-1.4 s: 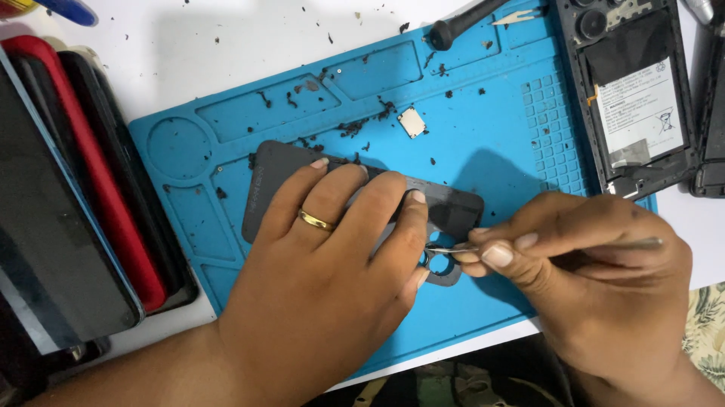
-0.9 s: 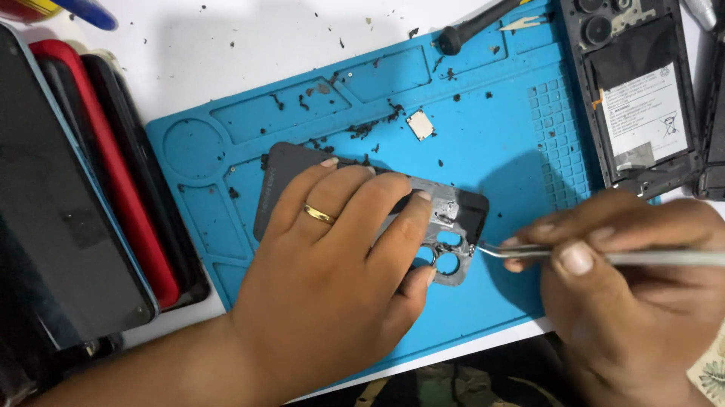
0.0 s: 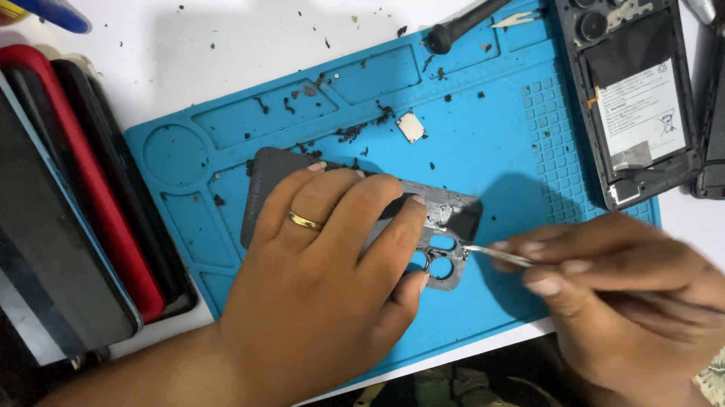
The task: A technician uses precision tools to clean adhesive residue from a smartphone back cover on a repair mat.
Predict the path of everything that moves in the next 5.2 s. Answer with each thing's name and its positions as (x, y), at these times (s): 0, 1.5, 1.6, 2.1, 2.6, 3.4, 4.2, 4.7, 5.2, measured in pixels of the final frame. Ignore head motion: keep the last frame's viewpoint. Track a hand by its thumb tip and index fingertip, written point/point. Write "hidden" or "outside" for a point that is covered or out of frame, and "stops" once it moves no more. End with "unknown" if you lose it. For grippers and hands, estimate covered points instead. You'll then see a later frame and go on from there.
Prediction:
curved metal tweezers: (595, 283) (598, 317) (600, 326) (586, 346) (603, 389) (673, 305) (670, 302) (662, 310) (663, 308)
dark gray phone back cover: (360, 218) (380, 229) stops
left hand: (416, 272)/(415, 216) (458, 293)/(471, 292) (469, 321)/(475, 318) (462, 363)/(466, 365) (464, 387)/(472, 370) (439, 380)/(404, 403) (431, 283)/(399, 320) (434, 298)/(442, 269) (443, 297)/(449, 268)
right hand: (526, 274)/(573, 277) (513, 337)/(554, 295) (510, 353)/(558, 308) (648, 329)/(615, 327) (547, 388)/(521, 372) (683, 279)/(630, 275) (678, 280)/(635, 270) (653, 284)/(614, 270) (645, 278)/(610, 271)

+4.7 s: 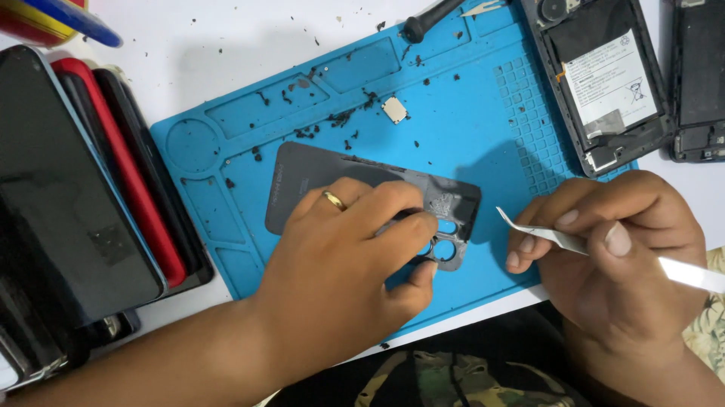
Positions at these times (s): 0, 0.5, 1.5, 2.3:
left hand: (421, 267)/(424, 237) (429, 265)/(432, 236) (416, 252)/(435, 234) (423, 256)/(435, 230)

